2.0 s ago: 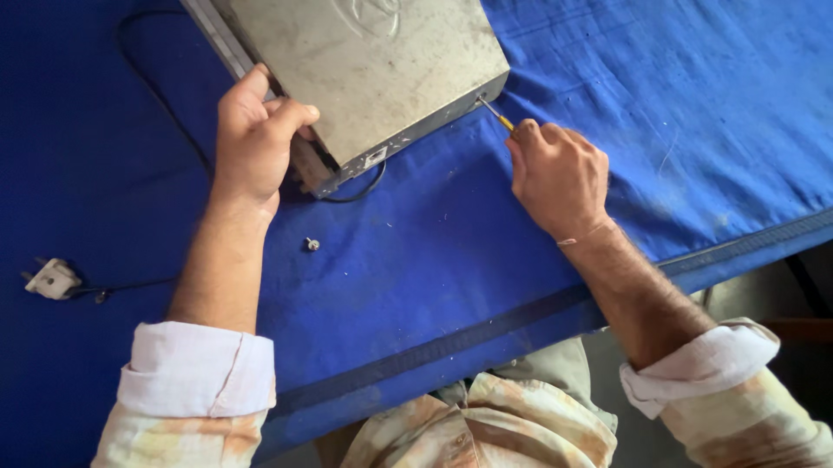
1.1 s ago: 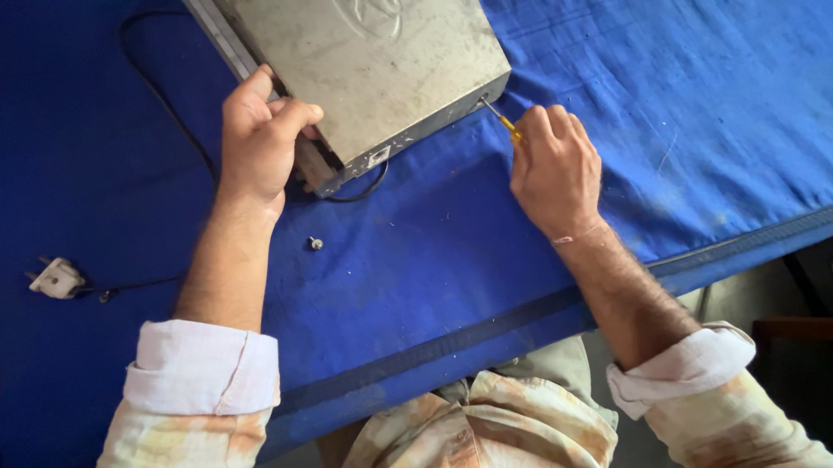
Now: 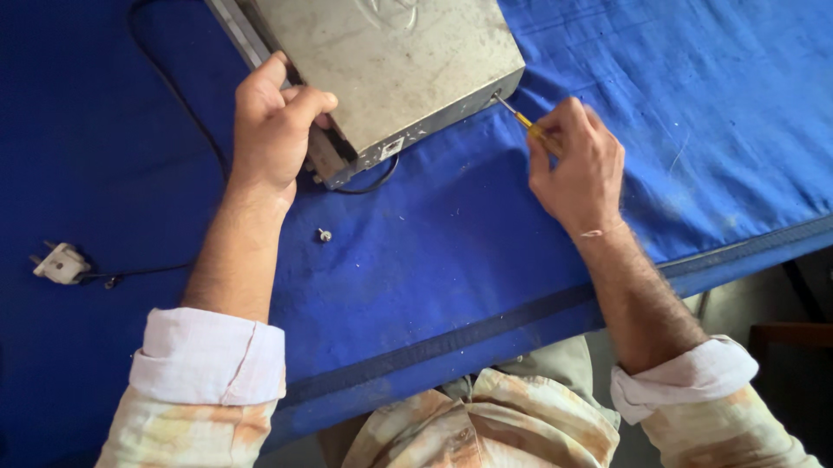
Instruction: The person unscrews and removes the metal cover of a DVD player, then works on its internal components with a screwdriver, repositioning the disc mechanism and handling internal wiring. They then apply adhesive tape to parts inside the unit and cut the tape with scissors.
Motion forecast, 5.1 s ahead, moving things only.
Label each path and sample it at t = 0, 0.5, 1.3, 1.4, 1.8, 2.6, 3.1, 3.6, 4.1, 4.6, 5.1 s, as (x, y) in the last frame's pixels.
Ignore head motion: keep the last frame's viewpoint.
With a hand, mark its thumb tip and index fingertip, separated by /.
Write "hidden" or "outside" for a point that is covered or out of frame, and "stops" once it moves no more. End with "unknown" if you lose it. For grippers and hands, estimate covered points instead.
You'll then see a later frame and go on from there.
gray metal DVD player cover: (381, 39) (382, 32) outside outside outside outside stops
yellow-handled screwdriver: (535, 130) (546, 123) (766, 152) (753, 141) (700, 98) (595, 11) (516, 78) (548, 48) outside (540, 15) (506, 47)
silver DVD player chassis: (358, 64) (358, 64) (358, 64) (358, 64) (358, 64) (349, 18) (355, 30) (371, 89) (379, 92) stops
left hand: (329, 96)/(329, 63) (331, 89)/(332, 54) (560, 68)/(567, 8) (572, 64)/(582, 23) (600, 58)/(561, 34) (339, 108)/(294, 96) (298, 108)/(266, 71) (413, 236)/(316, 171) (353, 192)/(308, 148) (306, 141)/(282, 95) (375, 166)/(363, 152)
right hand: (531, 135)/(548, 127) (544, 127)/(552, 125) (831, 92)/(760, 99) (810, 102)/(758, 121) (773, 92)/(743, 116) (561, 42)/(573, 32) (500, 102)/(522, 96) (540, 76)/(561, 50) outside/(512, 2) (545, 35)/(543, 32) (520, 61)/(520, 47)

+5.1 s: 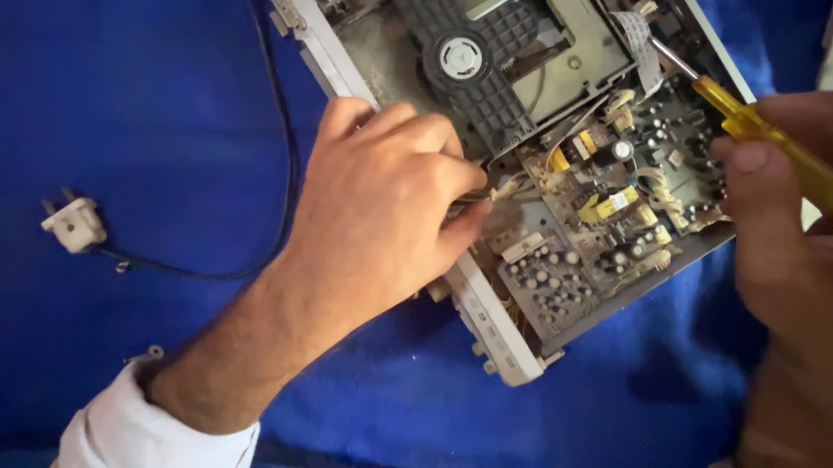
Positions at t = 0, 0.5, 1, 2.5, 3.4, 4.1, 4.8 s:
yellow-handled screwdriver: (745, 122) (724, 131) (639, 216) (597, 233) (676, 184) (731, 168) (725, 177)
left hand: (479, 215)/(472, 192) (470, 184)/(469, 178) (480, 207)/(486, 188) (470, 198)/(473, 188) (497, 196)/(489, 184) (528, 137)/(529, 122) (558, 153)/(532, 144)
right hand: (758, 156)/(766, 130) (731, 163)/(748, 130) (644, 218)/(651, 185) (587, 238)/(603, 210) (691, 209)/(709, 200) (787, 215)/(779, 200) (804, 215)/(782, 190)

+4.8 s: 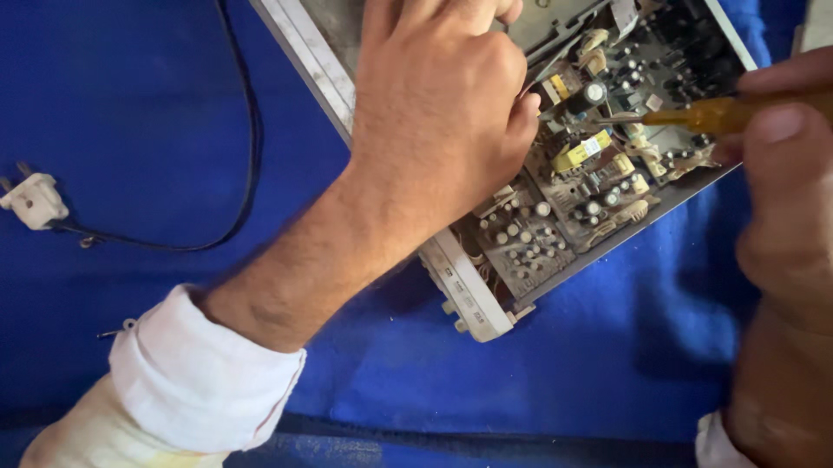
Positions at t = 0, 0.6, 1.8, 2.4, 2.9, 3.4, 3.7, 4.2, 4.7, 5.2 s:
yellow-handled screwdriver: (705, 117) (689, 113) (690, 183) (725, 156) (820, 96) (751, 126) (740, 133) (744, 131) (756, 107) (712, 126)
left hand: (529, 100)/(502, 92) (521, 112)/(507, 105) (470, 71)/(466, 46) (470, 71)/(469, 39) (454, 63)/(463, 35) (455, 72)/(463, 41) (462, 70)/(469, 37) (459, 75)/(468, 39) (471, 76)/(470, 41) (474, 78)/(473, 48)
right hand: (785, 149)/(765, 128) (759, 127)/(740, 118) (605, 192)/(610, 150) (638, 139)/(635, 94) (765, 104)/(745, 93) outside/(785, 124) (812, 119)/(750, 121) (831, 136)/(754, 129) outside/(797, 117) (816, 135)/(774, 118)

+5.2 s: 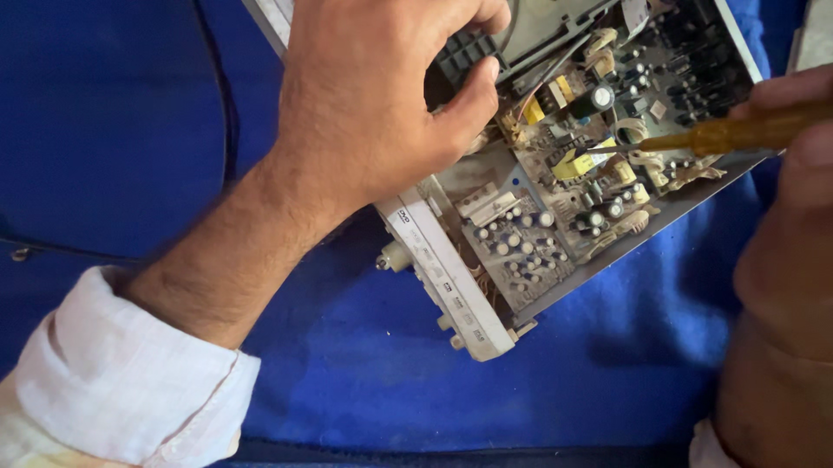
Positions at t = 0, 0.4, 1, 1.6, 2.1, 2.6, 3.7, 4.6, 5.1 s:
yellow-handled screwdriver: (709, 137) (711, 147) (707, 148) (648, 104) (646, 87) (638, 77) (567, 347) (748, 371) outside
silver DVD player chassis: (505, 75) (505, 75) (505, 75) (505, 75) (505, 75) (505, 75) hidden (585, 30) outside
right hand: (814, 151)/(769, 131) (800, 155)/(770, 133) (770, 150)/(765, 120) (718, 126)/(739, 88) (706, 100)/(748, 50) (697, 116)/(728, 66) (494, 364)/(543, 261) (654, 308)/(726, 230) outside

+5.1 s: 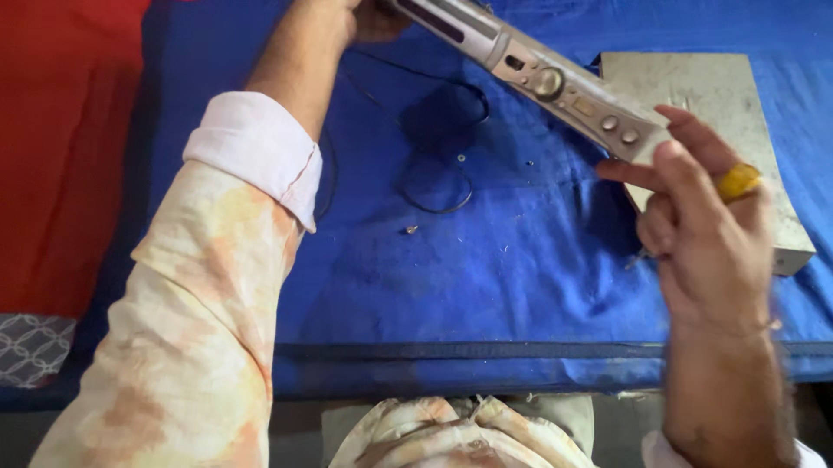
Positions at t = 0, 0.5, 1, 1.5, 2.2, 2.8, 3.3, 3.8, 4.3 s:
yellow-handled screwdriver: (729, 186) (702, 248) (679, 300) (691, 314) (600, 247) (611, 227) (648, 137) (593, 101) (518, 109)
silver DVD player chassis: (527, 65) (589, 39) (445, 150) (444, 192) (432, 168) (428, 158) stops
right hand: (662, 143)/(655, 105) (821, 135)/(807, 110) (647, 281)/(672, 211) (631, 298)/(626, 259) (564, 236)/(564, 208) (568, 226)/(590, 201) (646, 76)/(630, 90) (624, 64)/(611, 74) (550, 96)/(554, 90)

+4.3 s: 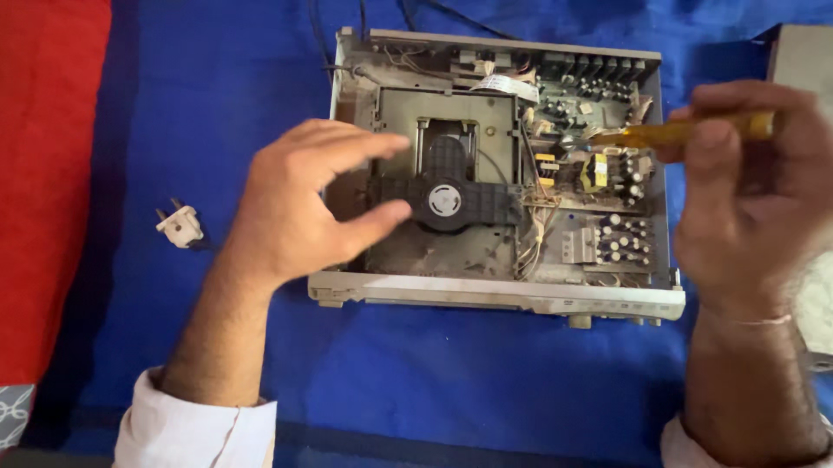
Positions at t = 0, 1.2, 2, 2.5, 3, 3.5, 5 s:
yellow-handled screwdriver: (644, 137) (642, 138) (612, 165) (619, 168) (689, 158) (683, 156) (687, 191)
left hand: (400, 206)/(395, 144) (429, 237)/(414, 175) stops
right hand: (711, 133)/(713, 112) (681, 125)/(693, 106) (629, 158)/(638, 143) (634, 151)/(651, 145) (749, 151)/(729, 158) (719, 163)/(715, 162) (709, 195)/(722, 180)

